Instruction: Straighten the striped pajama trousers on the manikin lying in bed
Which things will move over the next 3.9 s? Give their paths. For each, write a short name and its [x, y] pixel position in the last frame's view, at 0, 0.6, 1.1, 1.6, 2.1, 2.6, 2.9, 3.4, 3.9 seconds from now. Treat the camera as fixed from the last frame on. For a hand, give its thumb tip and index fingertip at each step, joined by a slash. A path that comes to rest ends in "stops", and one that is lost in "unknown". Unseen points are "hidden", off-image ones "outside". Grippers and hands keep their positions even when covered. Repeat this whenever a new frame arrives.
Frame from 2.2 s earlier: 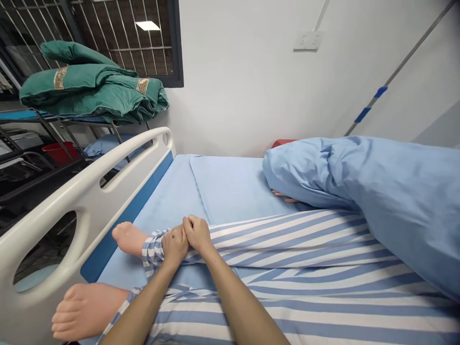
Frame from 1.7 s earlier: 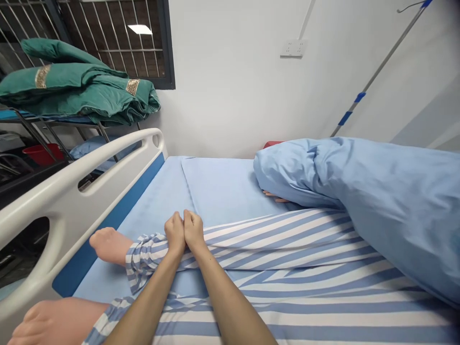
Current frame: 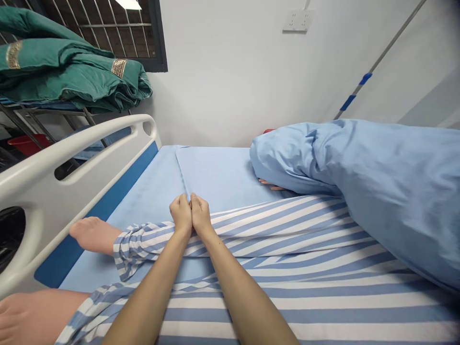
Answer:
blue and white striped pajama trousers: [255, 247] [260, 247] [267, 248] [269, 246] [271, 247] [276, 249] [280, 249] [283, 252] [260, 250]
left hand: [185, 196]/[186, 205] [186, 201]/[189, 210] [195, 204]/[194, 215] [207, 192]/[207, 201] [205, 197]/[207, 208] [212, 198]/[211, 209] [217, 194]/[216, 203] [226, 194]/[226, 204] [228, 196]/[230, 204]
right hand: [193, 195]/[190, 207] [188, 197]/[191, 207] [199, 199]/[200, 211] [216, 190]/[215, 202] [211, 193]/[212, 204] [218, 197]/[219, 210] [224, 193]/[223, 207] [232, 191]/[232, 201] [236, 191]/[237, 203]

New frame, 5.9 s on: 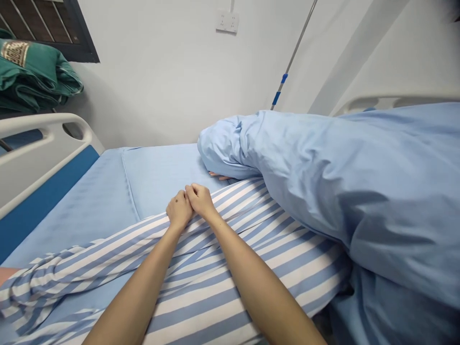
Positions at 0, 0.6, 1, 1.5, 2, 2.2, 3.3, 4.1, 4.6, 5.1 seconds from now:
blue and white striped pajama trousers: [205, 241] [210, 243] [205, 242] [212, 238] [217, 240] [220, 240] [220, 245] [239, 250] [229, 242] [206, 238]
left hand: [188, 193]/[188, 198] [192, 182]/[196, 191] [192, 187]/[196, 193] [198, 188]/[201, 195] [206, 173]/[211, 180] [210, 179]/[213, 185] [221, 171]/[222, 177] unknown
right hand: [188, 186]/[193, 197] [199, 177]/[198, 190] [195, 181]/[196, 191] [205, 179]/[209, 192] [215, 171]/[214, 184] [217, 171]/[215, 183] [225, 169]/[223, 180] [238, 160]/[235, 169] [240, 170]/[237, 178] [237, 172]/[235, 179]

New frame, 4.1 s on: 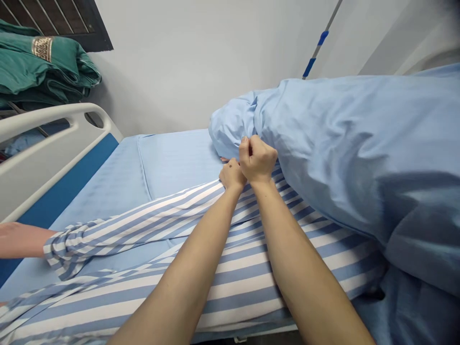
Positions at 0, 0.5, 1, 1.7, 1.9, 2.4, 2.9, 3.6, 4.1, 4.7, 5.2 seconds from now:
blue and white striped pajama trousers: [241, 235] [235, 227] [210, 221] [182, 225] [170, 227] [160, 228] [158, 232] [168, 230] [185, 225] [191, 222] [193, 224]
right hand: [245, 139]/[242, 151] [250, 153]/[247, 162] [247, 155]/[245, 163] [183, 173]/[185, 183] [101, 202]/[103, 213] [84, 201]/[92, 214] [87, 200]/[95, 211] [103, 202]/[111, 211] [109, 199]/[116, 208] [121, 185]/[125, 201] [126, 186]/[128, 199]

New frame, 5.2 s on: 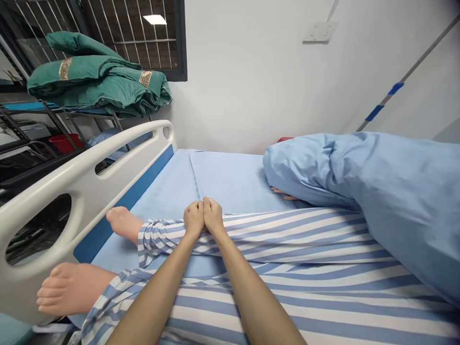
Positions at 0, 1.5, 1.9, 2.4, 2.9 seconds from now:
blue and white striped pajama trousers: [270, 254] [285, 253] [279, 253] [292, 252] [292, 254]
left hand: [201, 202]/[203, 211] [218, 191]/[218, 200] [217, 200]/[218, 210] [221, 204]/[222, 214] [225, 206]/[223, 215]
right hand: [206, 198]/[203, 210] [223, 195]/[219, 206] [222, 196]/[223, 207] [228, 195]/[230, 207] [237, 196]/[237, 208]

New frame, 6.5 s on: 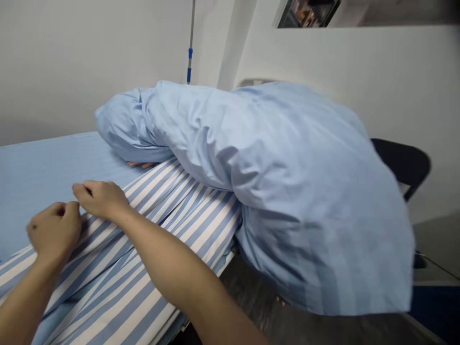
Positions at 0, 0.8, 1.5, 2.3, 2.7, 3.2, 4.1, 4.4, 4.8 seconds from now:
blue and white striped pajama trousers: [115, 254] [113, 255] [128, 241] [136, 236] [142, 235] [144, 235] [152, 230] [153, 229] [156, 223]
left hand: [71, 210]/[73, 220] [91, 190]/[94, 203] [90, 192]/[95, 203] [104, 181]/[105, 193] [117, 168]/[123, 178] [118, 175]/[131, 182] [130, 173]/[137, 181] [129, 147]/[137, 157] [134, 163]/[144, 169]
right hand: [73, 188]/[82, 202] [86, 176]/[87, 192] [77, 167]/[94, 182] [108, 167]/[117, 181] [121, 158]/[126, 170] [121, 160]/[119, 170] [128, 157]/[133, 169] [136, 148]/[142, 160] [136, 150]/[143, 162]

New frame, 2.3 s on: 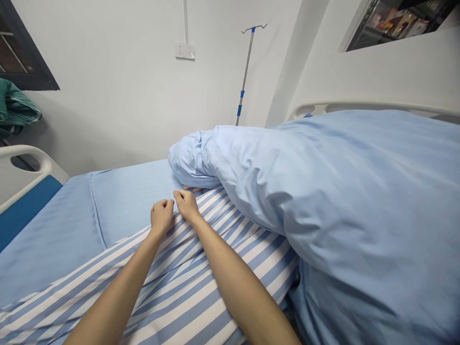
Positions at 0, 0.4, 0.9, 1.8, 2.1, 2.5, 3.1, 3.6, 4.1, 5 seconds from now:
blue and white striped pajama trousers: [187, 254] [191, 255] [192, 255] [198, 252] [200, 252] [203, 246] [207, 248] [187, 251] [172, 255] [138, 273]
left hand: [172, 201]/[171, 211] [181, 192]/[184, 201] [181, 197]/[188, 204] [188, 196]/[191, 204] [191, 177]/[196, 185] [192, 189]/[198, 194] [195, 190]/[200, 195] [165, 209]/[165, 219] [42, 278]/[36, 295] [39, 280]/[50, 282]
right hand: [176, 191]/[179, 203] [184, 185]/[186, 194] [184, 186]/[181, 193] [189, 184]/[191, 194] [196, 178]/[198, 187] [195, 179]/[199, 188] [200, 176]/[202, 186] [201, 182]/[204, 191] [199, 184]/[202, 193] [30, 271]/[41, 285]

